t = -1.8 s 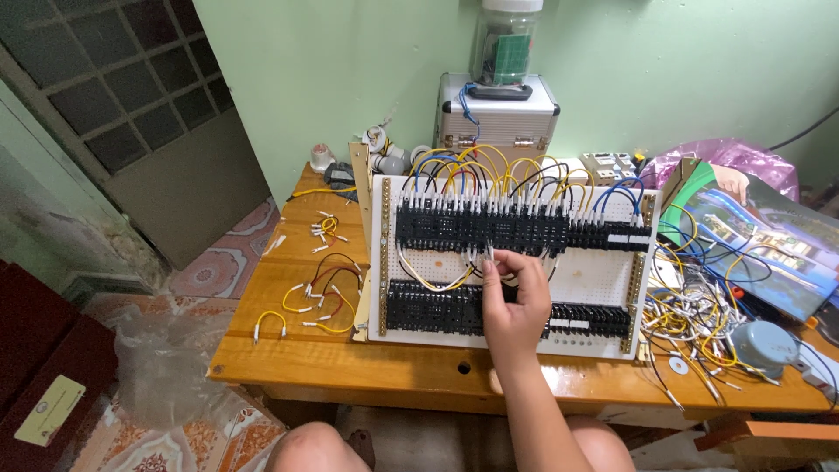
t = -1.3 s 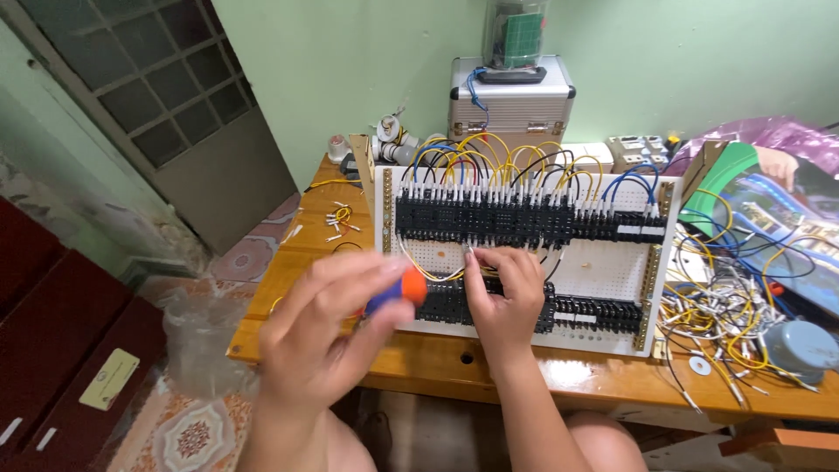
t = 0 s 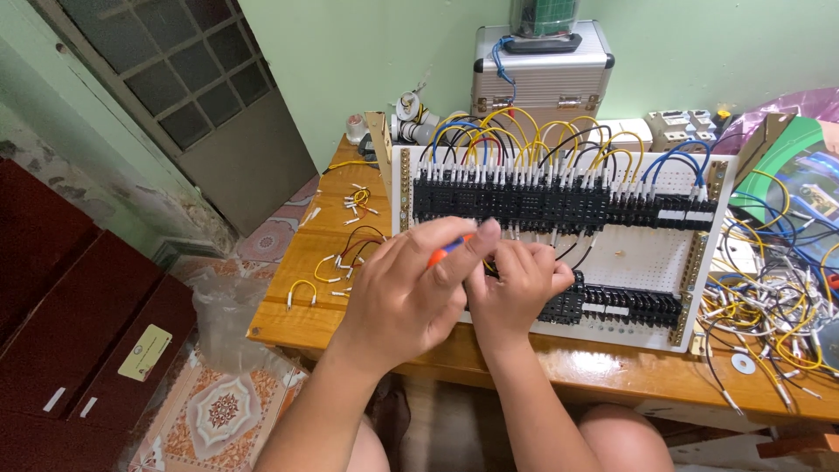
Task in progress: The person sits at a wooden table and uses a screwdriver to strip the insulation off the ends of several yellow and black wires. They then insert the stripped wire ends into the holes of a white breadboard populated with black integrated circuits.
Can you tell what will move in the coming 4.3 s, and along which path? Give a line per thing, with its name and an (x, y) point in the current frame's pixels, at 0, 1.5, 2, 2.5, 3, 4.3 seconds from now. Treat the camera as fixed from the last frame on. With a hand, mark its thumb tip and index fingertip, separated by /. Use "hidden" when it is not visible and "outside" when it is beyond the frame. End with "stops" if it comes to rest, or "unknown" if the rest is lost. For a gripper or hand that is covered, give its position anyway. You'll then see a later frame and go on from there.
orange and blue screwdriver: (448, 249) (438, 251) (457, 247) (462, 235) (470, 240) (465, 242)
left hand: (457, 266)/(498, 237) (469, 266)/(477, 229) (467, 255)/(458, 220) (468, 261)/(476, 237) (462, 271)/(473, 242) (459, 268)/(459, 230)
right hand: (487, 245)/(482, 258) (474, 237)/(477, 243) (474, 236)/(475, 239) stops

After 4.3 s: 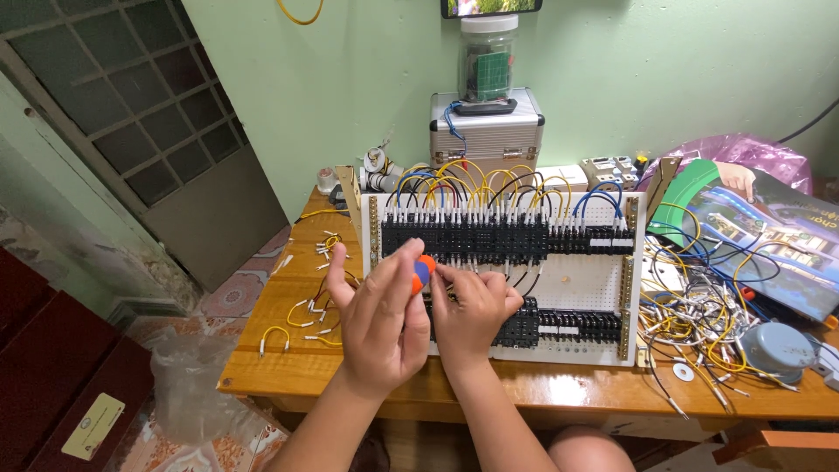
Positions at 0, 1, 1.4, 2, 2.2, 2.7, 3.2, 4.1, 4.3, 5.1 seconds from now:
orange and blue screwdriver: (422, 271) (429, 273) (425, 272) (419, 271) (425, 257) (441, 262) (442, 261) (471, 268) (470, 270) (491, 282)
short yellow wire with white ends: hidden hidden (455, 297) (472, 291) (475, 285) (477, 285) (479, 287) (493, 277) (495, 283) (472, 290)
left hand: (419, 295)/(415, 261) (428, 291)/(428, 265) (433, 287)/(437, 266) (432, 292)/(402, 262) (435, 274)/(416, 241) (451, 278)/(436, 246) (451, 278)/(439, 249) (479, 287)/(473, 259) (479, 287)/(473, 261) (501, 285)/(504, 258)
right hand: (434, 267)/(437, 269) (432, 279)/(438, 269) (455, 310)/(458, 306) (506, 295)/(500, 283) (510, 283)/(511, 261) (504, 278)/(515, 257) (512, 265)/(529, 242) (522, 264)/(526, 259) (516, 264)/(526, 260) (496, 274)/(496, 271)

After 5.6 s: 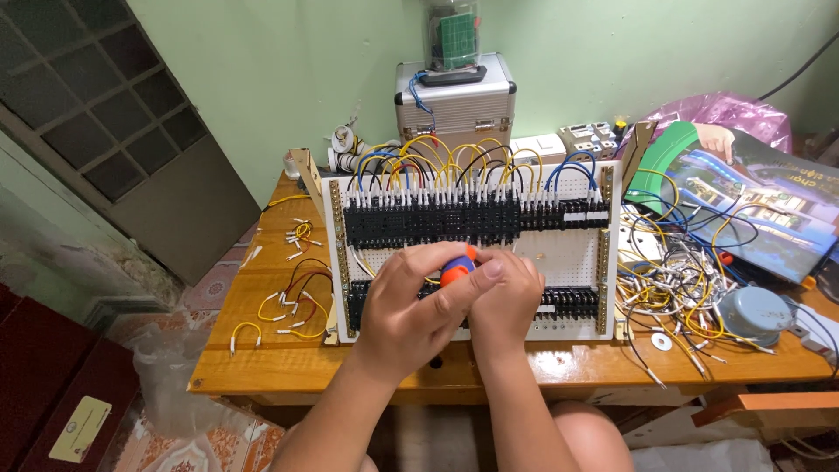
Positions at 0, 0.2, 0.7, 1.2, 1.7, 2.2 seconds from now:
orange and blue screwdriver: (460, 266) (462, 264) (469, 262) (469, 248) (480, 262) (479, 259)
left hand: (474, 287)/(499, 273) (486, 291)/(497, 264) (487, 288)/(497, 242) (485, 274)/(505, 248) (491, 277)/(510, 257) (483, 279)/(504, 255)
right hand: (473, 257)/(472, 262) (478, 261)/(474, 261) (477, 255)/(475, 265) (484, 250)/(480, 237) (479, 253)/(487, 238) (483, 254)/(487, 238)

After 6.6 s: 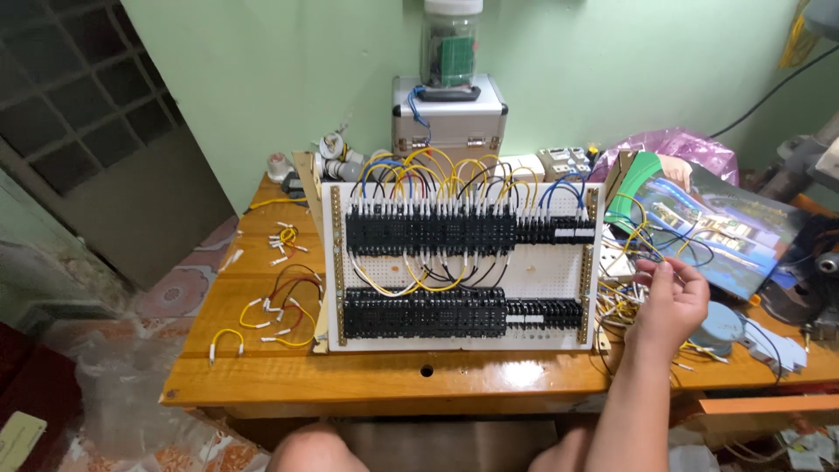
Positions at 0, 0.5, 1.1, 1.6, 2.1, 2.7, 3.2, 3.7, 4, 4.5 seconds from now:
orange and blue screwdriver: hidden hidden hidden outside (470, 364) (436, 361) (443, 364) hidden hidden hidden
yellow wire with white ends: hidden hidden hidden hidden (628, 278) (470, 309) (466, 320) (501, 324) (499, 349) (494, 334)
right hand: (667, 265)/(669, 264) (639, 275)/(635, 268) (625, 275)/(621, 254) (625, 290)/(620, 275) (636, 305)/(630, 278) (526, 332)/(524, 316) (529, 316)/(540, 278) (519, 301)/(508, 274) (504, 314)/(483, 311) (498, 311)/(490, 311)

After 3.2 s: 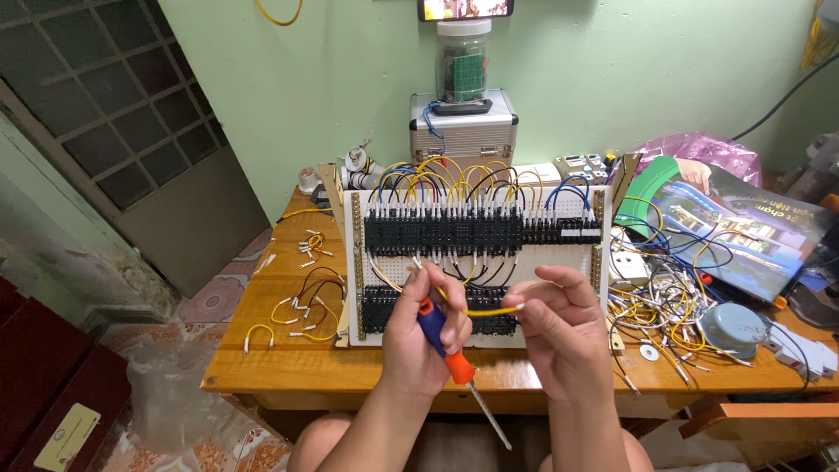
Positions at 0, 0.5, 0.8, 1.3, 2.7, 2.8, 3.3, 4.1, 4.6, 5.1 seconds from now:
orange and blue screwdriver: (451, 354) hidden hidden hidden (309, 256) (313, 255) (354, 277) (326, 262) (331, 264) (333, 280)
yellow wire with white ends: (472, 313) (505, 317) (503, 340) (499, 327) (401, 287) (400, 281) (396, 283) (390, 286) hidden hidden
left hand: (423, 273)/(440, 285) (503, 329)/(512, 353) (503, 328)/(509, 351) (500, 322)/(504, 330) (312, 250)/(309, 237) (314, 249)/(312, 237) (368, 270)/(364, 243) (338, 268)/(326, 235) (344, 270)/(330, 235) (363, 274)/(344, 265)
right hand: (531, 310)/(542, 275) (523, 297)/(513, 272) (507, 307)/(488, 305) (503, 306)/(496, 306) (383, 271)/(384, 259) (382, 269)/(380, 258) (376, 278)/(375, 272) (377, 269)/(374, 265) stops

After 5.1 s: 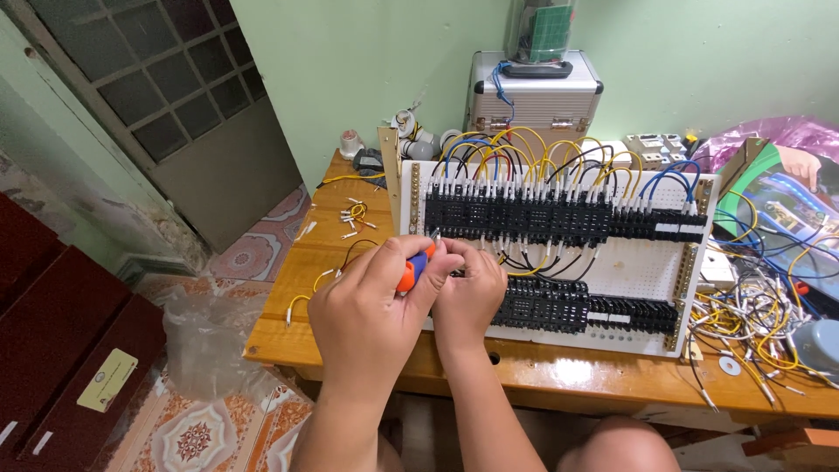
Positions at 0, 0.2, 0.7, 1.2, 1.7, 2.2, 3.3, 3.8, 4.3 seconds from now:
orange and blue screwdriver: (416, 266) (414, 265) (418, 253) (420, 245) (439, 245) (430, 256) (415, 248) (420, 249) (419, 238)
left hand: (454, 262)/(427, 248) (447, 257)/(424, 244) (447, 247)/(408, 219) (447, 241)/(415, 225) (448, 254)/(438, 195) (457, 247)/(434, 231) (433, 249)/(389, 227) (442, 267)/(398, 209) (412, 253)/(374, 214)
right hand: (440, 248)/(440, 251) (438, 253)/(440, 251) (438, 245)/(438, 250) (441, 245)/(445, 234) (438, 250)/(434, 244) (447, 249)/(445, 245) stops

